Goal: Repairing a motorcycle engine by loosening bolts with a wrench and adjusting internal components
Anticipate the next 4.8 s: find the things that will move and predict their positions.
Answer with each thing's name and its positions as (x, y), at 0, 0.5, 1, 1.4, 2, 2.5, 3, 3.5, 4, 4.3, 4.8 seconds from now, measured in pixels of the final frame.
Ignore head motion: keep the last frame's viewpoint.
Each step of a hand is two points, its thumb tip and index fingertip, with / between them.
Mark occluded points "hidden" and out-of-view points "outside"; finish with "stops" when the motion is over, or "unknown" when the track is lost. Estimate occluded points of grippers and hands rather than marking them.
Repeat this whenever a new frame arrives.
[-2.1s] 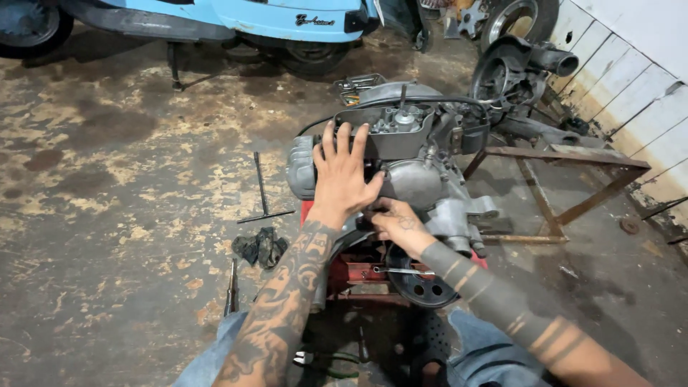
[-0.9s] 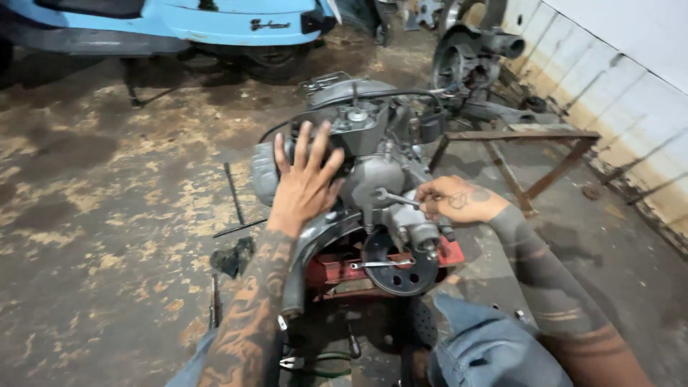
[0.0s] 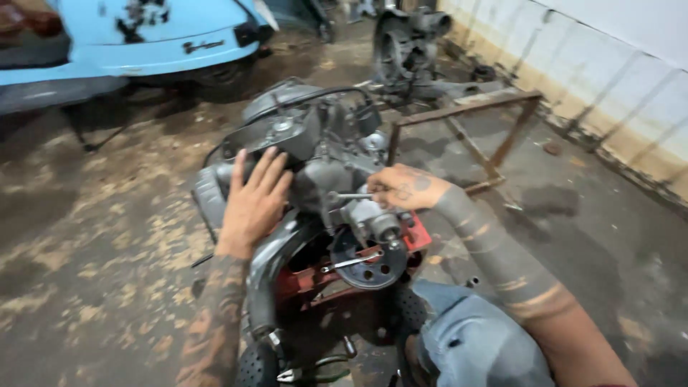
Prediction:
left hand: (285, 188)/(289, 172) (280, 180)/(283, 171) (283, 185)/(279, 175) (278, 178)/(276, 182) (281, 181)/(282, 176) (288, 176)/(280, 184) (282, 179)/(283, 190) (284, 179)/(284, 194) (283, 181)/(279, 188) stops

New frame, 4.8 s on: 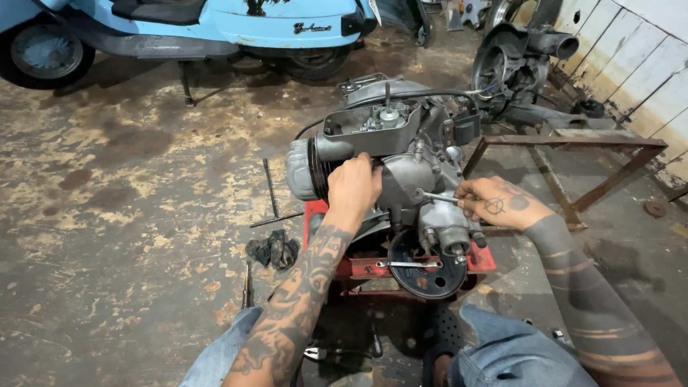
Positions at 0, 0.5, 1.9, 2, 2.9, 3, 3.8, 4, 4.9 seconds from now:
left hand: (380, 170)/(367, 172) (375, 172)/(377, 164) (382, 171)/(370, 171) (379, 168)/(369, 172) (379, 170)/(368, 170) (380, 170)/(368, 174) (380, 174)/(379, 161) (376, 169)/(367, 173) (377, 174)/(367, 166)

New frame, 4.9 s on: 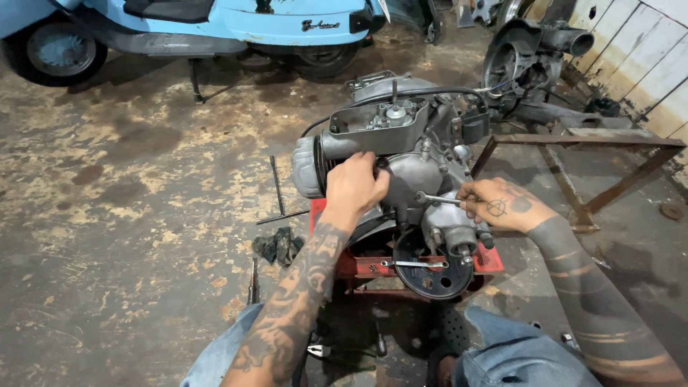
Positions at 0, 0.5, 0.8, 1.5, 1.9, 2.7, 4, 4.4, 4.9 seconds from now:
steel open-end wrench: (443, 199) (442, 201) (443, 193) (399, 153) (382, 149) (371, 154) (380, 143) (362, 145) (395, 150)
left hand: (382, 174)/(372, 166) (381, 174)/(378, 168) (367, 165)/(376, 150) (369, 177)/(350, 120) (372, 173)/(349, 120) stops
right hand: (465, 207)/(463, 211) (466, 206)/(464, 213) (468, 198)/(463, 201) (420, 149)/(417, 142) (397, 140)/(393, 133) (375, 141)/(373, 136) (396, 139)/(384, 113) (369, 143)/(361, 119) (419, 147)/(411, 130)

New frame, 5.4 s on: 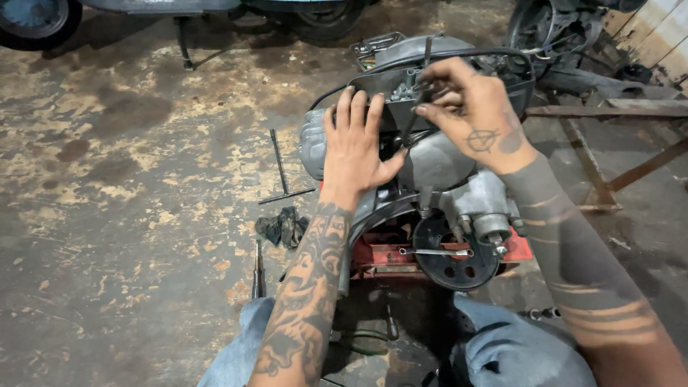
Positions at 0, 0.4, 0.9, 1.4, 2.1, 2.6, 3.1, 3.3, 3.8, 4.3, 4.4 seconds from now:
steel open-end wrench: (412, 121) (397, 128) (378, 134) (370, 140) (358, 135) (416, 124) (442, 127) (480, 113) (504, 153) (528, 165) (522, 164)
left hand: (404, 153)/(379, 94) (404, 153)/(380, 98) (401, 159)/(380, 105) (387, 160)/(374, 91) (360, 143)/(349, 96) (360, 144)/(347, 96) (362, 143)/(348, 95) (364, 144)/(347, 95) (411, 154)/(393, 152) (416, 151)/(405, 156) (411, 152)/(406, 152)
right hand: (425, 113)/(424, 80) (401, 118)/(386, 88) (379, 133)/(356, 116) (377, 143)/(351, 131) (375, 142)/(350, 119) (425, 115)/(414, 86) (466, 115)/(470, 92) (508, 105)/(522, 72) (536, 138)/(548, 106) (550, 147)/(562, 122) (547, 149)/(559, 124)

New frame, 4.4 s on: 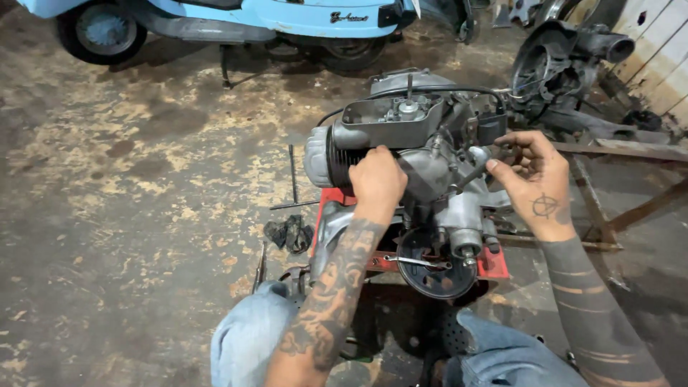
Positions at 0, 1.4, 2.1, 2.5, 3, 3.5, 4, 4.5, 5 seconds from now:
steel open-end wrench: (473, 174) (380, 198) (404, 209) (404, 214) (405, 215) (405, 217) (402, 215) stops
left hand: (389, 162)/(386, 162) (368, 191)/(381, 189) (348, 183)/(358, 175) (358, 174)/(362, 164) (360, 172)/(365, 160) (374, 164)/(370, 169) (341, 177)/(350, 161) (346, 174)/(357, 155) (347, 178)/(361, 158)
right hand: (493, 162)/(502, 142) (388, 218)/(385, 211) (409, 197)/(405, 181) (404, 198)/(401, 176) (403, 197)/(399, 178) (405, 197)/(402, 180) (404, 197)/(398, 179) (403, 198)/(397, 180) (405, 198)/(387, 175)

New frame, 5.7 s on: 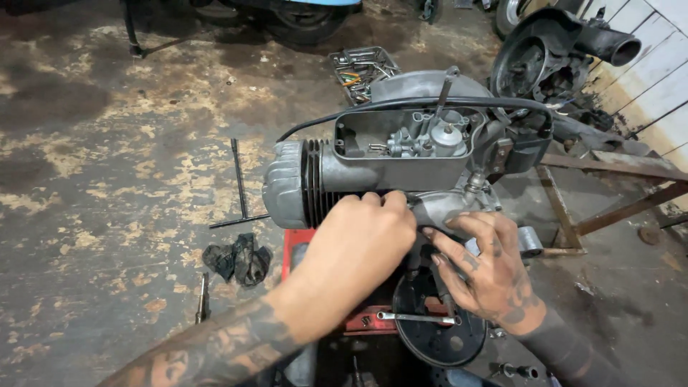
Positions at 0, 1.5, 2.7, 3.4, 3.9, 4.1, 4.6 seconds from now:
left hand: (386, 224)/(385, 222) (363, 228)/(377, 203) (385, 231)/(392, 216) (379, 228)/(385, 212) (381, 215)/(392, 214) (348, 222)/(360, 207) (368, 230)/(380, 208)
right hand: (441, 258)/(429, 230) (442, 261)/(430, 235) (441, 257)/(432, 235) (433, 251)/(426, 233) (433, 250)/(427, 236) (438, 254)/(426, 240) (427, 252)/(424, 217)

